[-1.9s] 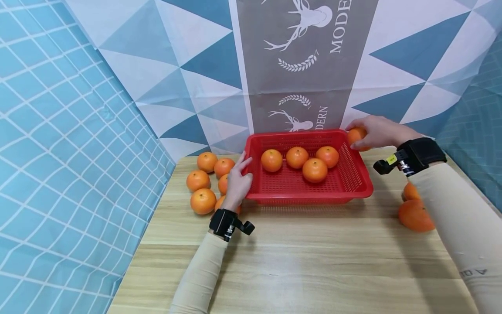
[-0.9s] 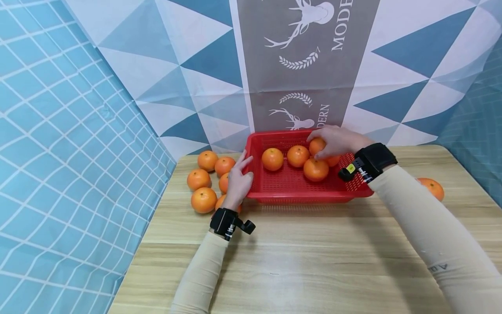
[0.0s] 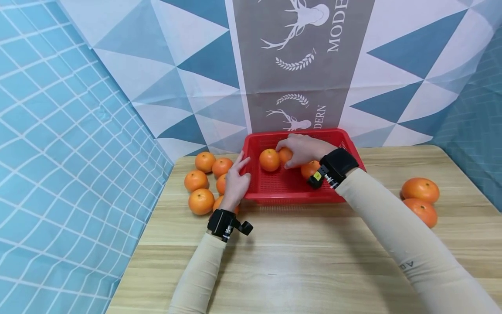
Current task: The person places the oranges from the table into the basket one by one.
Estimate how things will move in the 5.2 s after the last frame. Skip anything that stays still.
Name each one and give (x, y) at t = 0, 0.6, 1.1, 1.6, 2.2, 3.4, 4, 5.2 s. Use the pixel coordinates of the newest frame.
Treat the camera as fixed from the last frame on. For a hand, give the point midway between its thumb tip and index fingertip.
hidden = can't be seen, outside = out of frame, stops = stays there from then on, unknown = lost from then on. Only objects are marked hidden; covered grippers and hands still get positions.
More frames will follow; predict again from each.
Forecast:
orange: (288, 157) (282, 159) (282, 164) (282, 168) (281, 171) (283, 173) stops
right hand: (277, 160) (272, 163) (271, 167) (270, 170) (270, 175) (273, 177) (271, 174) (282, 162)

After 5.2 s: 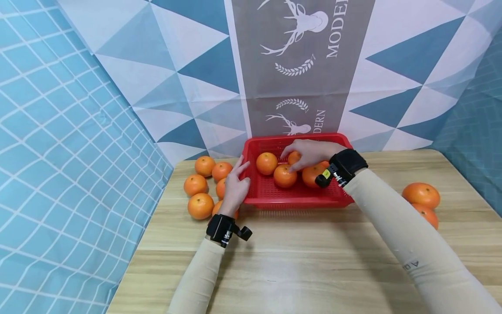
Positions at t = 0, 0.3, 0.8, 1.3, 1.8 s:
right hand: (282, 166) (290, 164) (304, 160) (324, 155) (351, 154)

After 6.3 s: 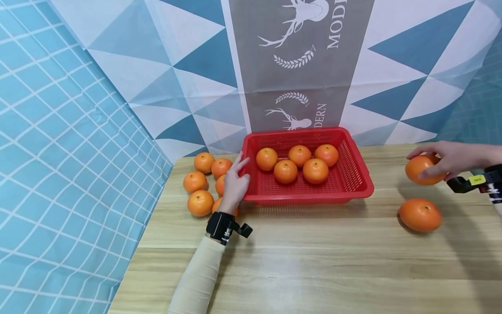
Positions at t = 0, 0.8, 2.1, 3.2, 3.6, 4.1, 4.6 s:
orange: (425, 169) (413, 151) (349, 151) (335, 174) (335, 179) (332, 181) (331, 183)
right hand: (417, 169) (405, 151) (339, 155) (327, 181) (328, 187) (326, 190) (325, 191)

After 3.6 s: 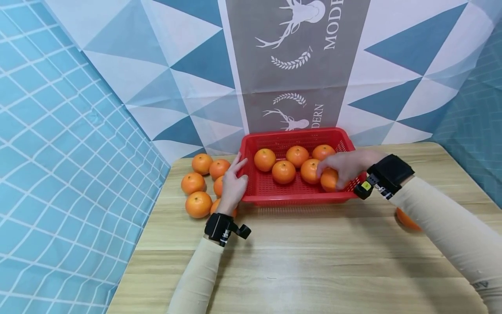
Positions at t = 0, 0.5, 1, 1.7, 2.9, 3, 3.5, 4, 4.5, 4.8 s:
right hand: (326, 187) (323, 190) (323, 191) (324, 183) (355, 177) (359, 179) (390, 189) (418, 195) (415, 204) (414, 209)

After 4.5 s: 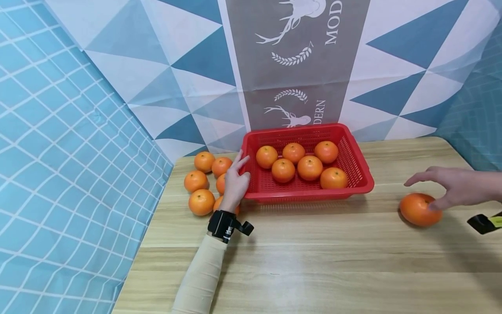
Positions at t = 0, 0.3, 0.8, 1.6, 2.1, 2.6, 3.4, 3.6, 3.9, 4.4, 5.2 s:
orange: (420, 209) (420, 209) (420, 209) (420, 209) (424, 204) (430, 192) (435, 174) (429, 173) (418, 168) (395, 160) (348, 155)
right hand: (419, 200) (417, 205) (414, 211) (413, 213) (416, 208) (422, 196) (425, 179) (418, 176) (408, 172) (385, 164) (336, 161)

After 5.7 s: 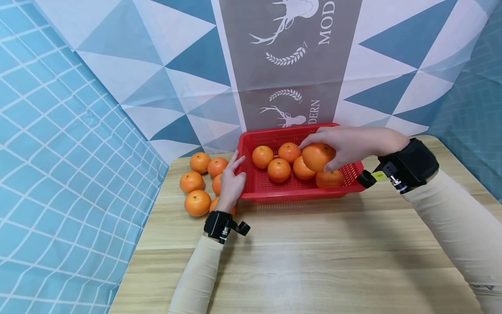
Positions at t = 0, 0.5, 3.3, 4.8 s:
orange: (319, 156) (306, 156) hidden (294, 182)
right hand: (310, 163) (296, 163) unknown

